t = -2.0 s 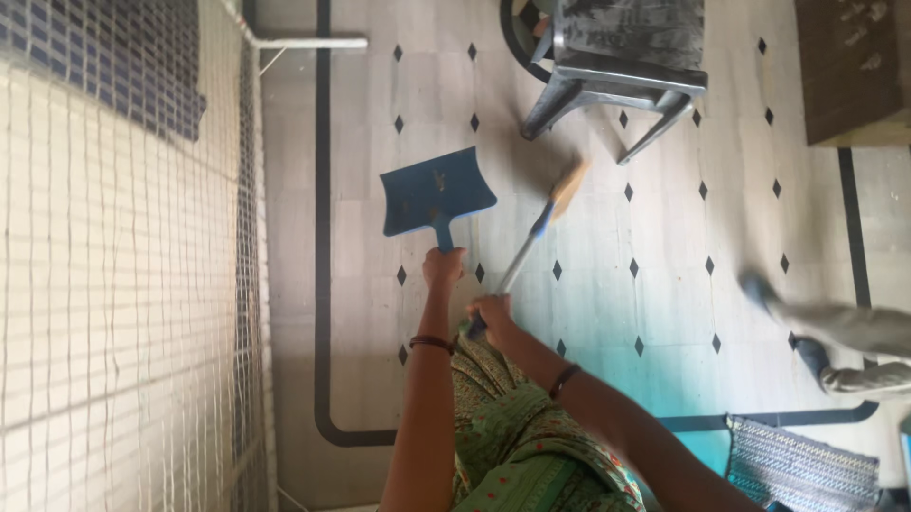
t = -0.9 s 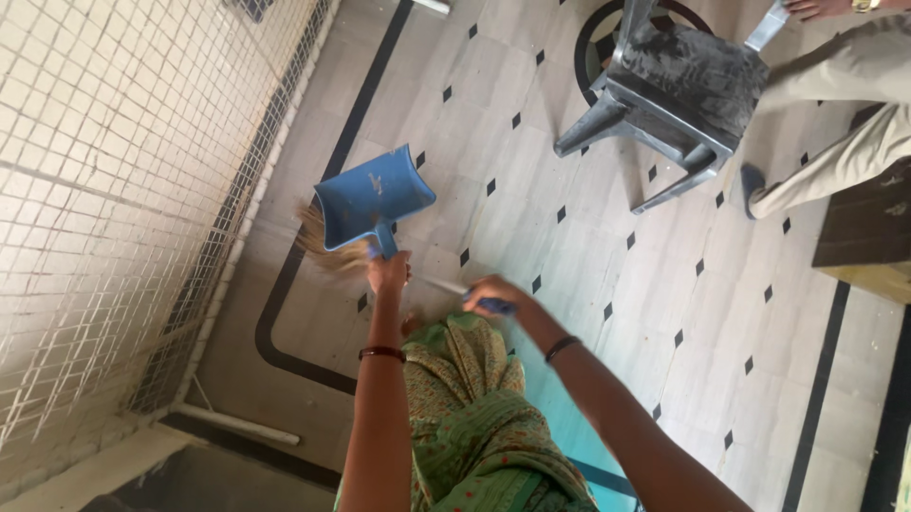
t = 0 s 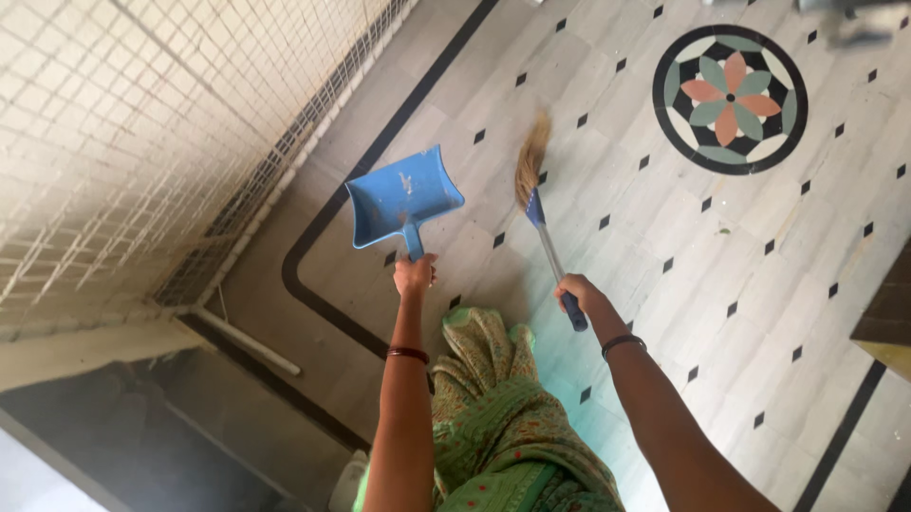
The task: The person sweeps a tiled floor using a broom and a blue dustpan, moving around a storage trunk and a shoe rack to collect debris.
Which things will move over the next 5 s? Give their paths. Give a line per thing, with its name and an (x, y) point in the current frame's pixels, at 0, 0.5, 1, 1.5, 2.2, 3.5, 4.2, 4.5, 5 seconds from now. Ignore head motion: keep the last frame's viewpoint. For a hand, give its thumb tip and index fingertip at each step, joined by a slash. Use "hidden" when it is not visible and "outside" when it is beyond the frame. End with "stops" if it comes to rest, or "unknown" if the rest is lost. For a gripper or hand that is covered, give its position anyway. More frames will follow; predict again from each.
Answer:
blue plastic dustpan: (404, 201) (420, 237) (448, 250) (446, 268) (371, 235) (385, 119) (400, 87) (407, 81) (438, 66)
grass broom with metal handle: (538, 218) (468, 256) (502, 329) (593, 212) (406, 253) (425, 87) outside outside (548, 33)
left hand: (434, 256)/(429, 262) (450, 291)/(447, 300) (479, 304)/(475, 313) (484, 317)/(483, 324) (413, 278)/(412, 285) (418, 178)/(414, 186) (433, 142)/(429, 152) (439, 139)/(436, 146) (464, 125)/(460, 132)
right hand: (548, 285)/(552, 290) (548, 339)/(564, 338) (605, 347)/(619, 342) (613, 297)/(622, 300) (484, 278)/(491, 270) (483, 142)/(496, 153) (477, 58)/(483, 69) (463, 40)/(464, 50) (555, 93)/(556, 106)

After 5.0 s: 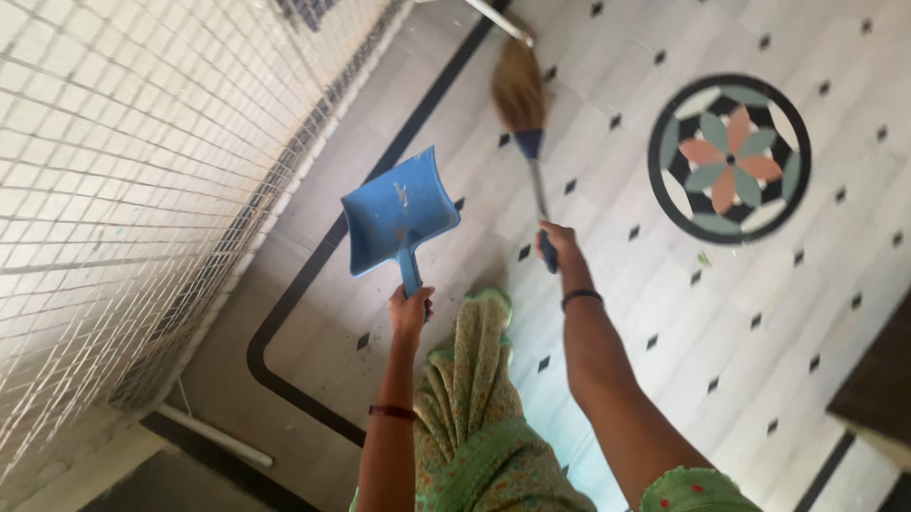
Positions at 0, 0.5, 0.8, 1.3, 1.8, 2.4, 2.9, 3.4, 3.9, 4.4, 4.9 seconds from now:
blue plastic dustpan: (400, 216) (447, 249) (473, 285) (556, 331) (647, 358) (702, 384) (726, 398) (722, 399) (738, 401) (708, 341) (721, 283)
grass broom with metal handle: (530, 149) (604, 215) (492, 307) (676, 339) (615, 379) (789, 396) (698, 446) (802, 437) (742, 471) (696, 384) (752, 340)
left hand: (430, 289)/(427, 291) (452, 330)/(448, 330) (470, 360)/(464, 362) (538, 404)/(530, 406) (618, 421)/(611, 419) (663, 437)/(654, 436) (682, 449)/(673, 445) (680, 450)/(672, 445) (689, 451)/(680, 446) (674, 396)/(664, 394) (693, 332)/(677, 333)
right hand: (536, 217)/(537, 231) (556, 310)/(564, 315) (511, 380)/(523, 386) (663, 418)/(669, 424) (626, 490)/(633, 494) (758, 491)/(763, 503) outside outside outside (699, 476)/(705, 490) (745, 425)/(747, 438)

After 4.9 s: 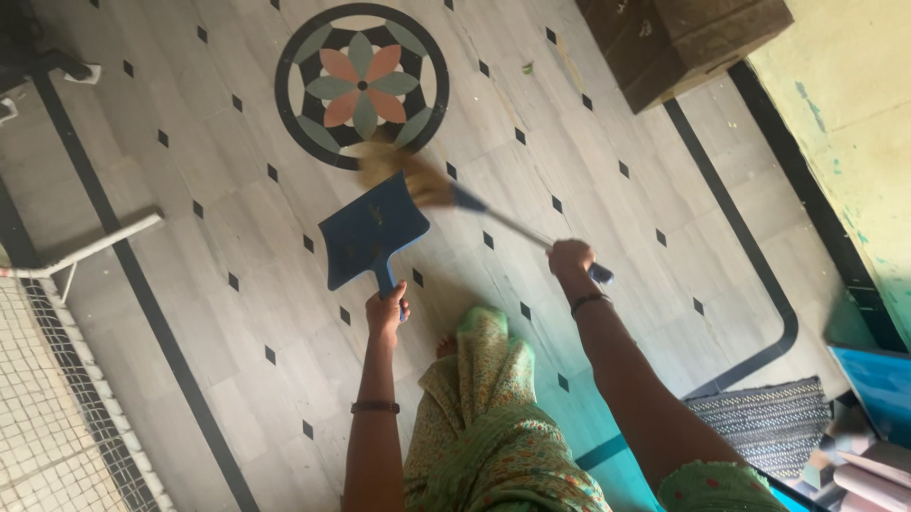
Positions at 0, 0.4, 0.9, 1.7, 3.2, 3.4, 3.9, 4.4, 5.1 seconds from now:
blue plastic dustpan: (373, 235) (353, 211) (404, 207) (487, 159) (516, 150) (527, 154) (538, 164) (505, 173) (452, 85)
grass broom with metal handle: (474, 203) (414, 231) (456, 173) (563, 168) (603, 239) (581, 186) (640, 332) (568, 220) (486, 207)
left hand: (405, 281)/(402, 292) (393, 261)/(392, 272) (433, 262)/(430, 271) (505, 218)/(500, 226) (498, 206)/(488, 211) (505, 209)/(495, 214) (516, 215)/(505, 223) (483, 217)/(470, 232) (424, 126)/(422, 147)
right hand: (542, 253)/(557, 255) (486, 294)/(500, 291) (530, 238)/(534, 240) (627, 215)/(642, 217) (544, 298)/(549, 298) (540, 261)/(548, 256) (543, 368)/(568, 368) (507, 305)/(519, 298) (400, 242)/(412, 250)

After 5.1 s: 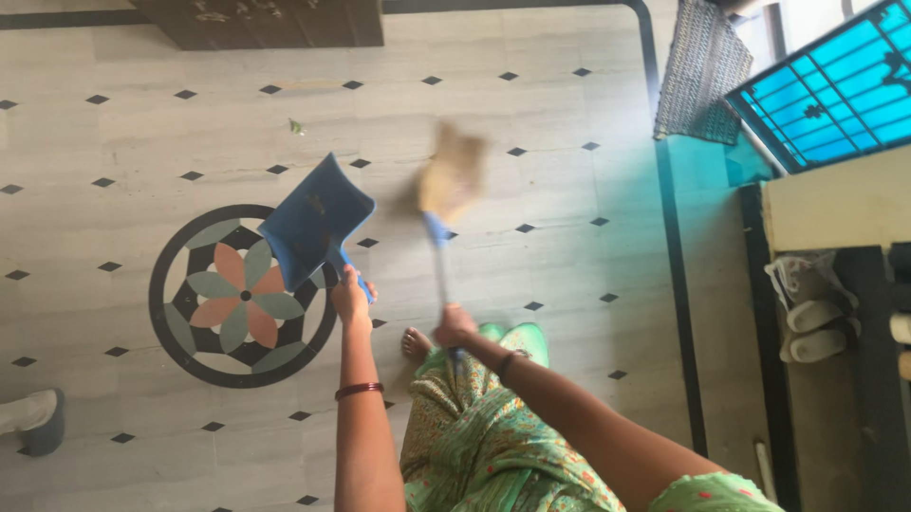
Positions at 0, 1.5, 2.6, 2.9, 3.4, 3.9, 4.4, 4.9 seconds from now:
blue plastic dustpan: (317, 223) (278, 143) (247, 184) (234, 202) (219, 221) (225, 194) (244, 127) (179, 103)
grass broom with metal handle: (437, 233) (387, 88) (330, 127) (277, 111) (338, 190) (244, 131) (390, 99) (245, 58)
left hand: (347, 265)/(364, 275) (310, 186)/(331, 200) (287, 223)/(309, 231) (276, 237)/(298, 244) (265, 253)/(288, 257) (273, 224)/(293, 231) (283, 165)/(306, 173) (226, 132)/(249, 142)
right hand: (440, 327)/(450, 318) (445, 200)/(447, 186) (384, 206)/(387, 196) (384, 200)/(378, 181) (376, 278)/(384, 266) (373, 194)/(356, 182) (427, 179)/(434, 171) (355, 132)/(346, 118)

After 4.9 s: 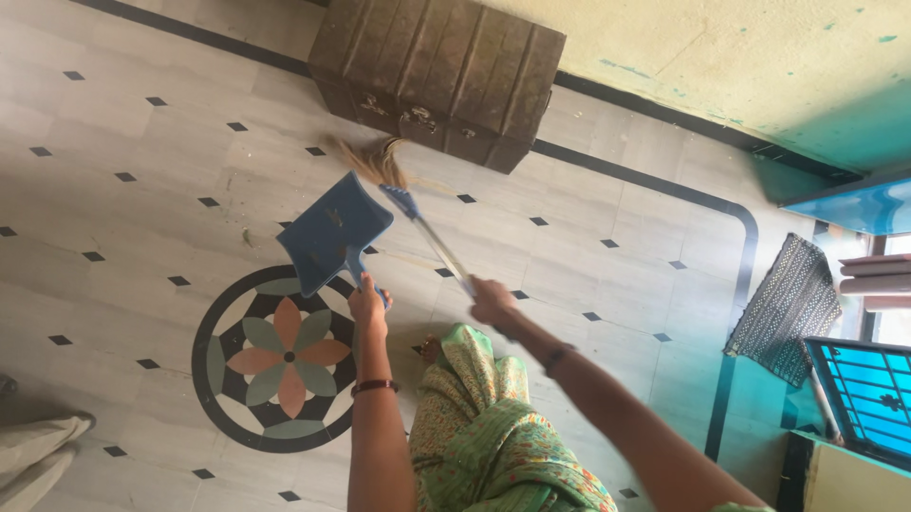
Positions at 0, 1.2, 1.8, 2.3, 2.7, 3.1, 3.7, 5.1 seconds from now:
blue plastic dustpan: (336, 235) (290, 248) (293, 248) (323, 272) (320, 288) (331, 285) (320, 289) (321, 206)
grass broom with metal handle: (407, 206) (377, 211) (402, 210) (316, 164) (365, 265) (388, 253) (301, 211) (390, 172)
left hand: (365, 274)/(380, 285) (324, 285)/(348, 293) (334, 275)/(360, 279) (356, 289)/(386, 290) (354, 301)/(383, 299) (364, 302)/(392, 303) (355, 301)/(384, 301) (361, 220)/(388, 220)
right hand: (477, 309)/(472, 290) (410, 296)/(418, 285) (455, 300)/(453, 284) (450, 223)/(446, 218) (470, 226)/(476, 214) (455, 185)/(459, 180) (415, 171)/(434, 157) (434, 81)/(436, 62)

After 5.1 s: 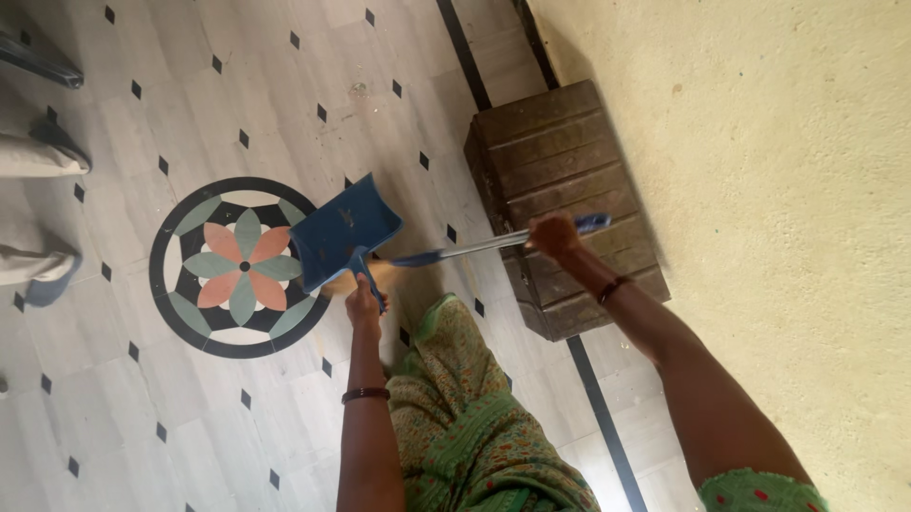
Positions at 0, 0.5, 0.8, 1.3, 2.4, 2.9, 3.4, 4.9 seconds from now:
blue plastic dustpan: (346, 235) (334, 232) (331, 214) (307, 196) (309, 137) (328, 111) (300, 103) (279, 109)
grass broom with metal handle: (424, 259) (395, 170) (373, 279) (374, 117) (381, 54) (415, 133) (380, 95) (346, 151)
left hand: (358, 274)/(379, 292) (349, 271)/(370, 289) (342, 247)/(363, 265) (318, 236)/(336, 254) (322, 175)/(342, 197) (336, 154)/(354, 176) (303, 139)/(319, 163) (278, 155)/(288, 178)
right hand: (525, 239)/(541, 229) (494, 216)/(515, 212) (454, 266)/(471, 261) (449, 175)/(467, 178) (453, 119)/(469, 128) (507, 148)/(517, 147) (464, 177)/(480, 183) (311, 234)/(318, 238)

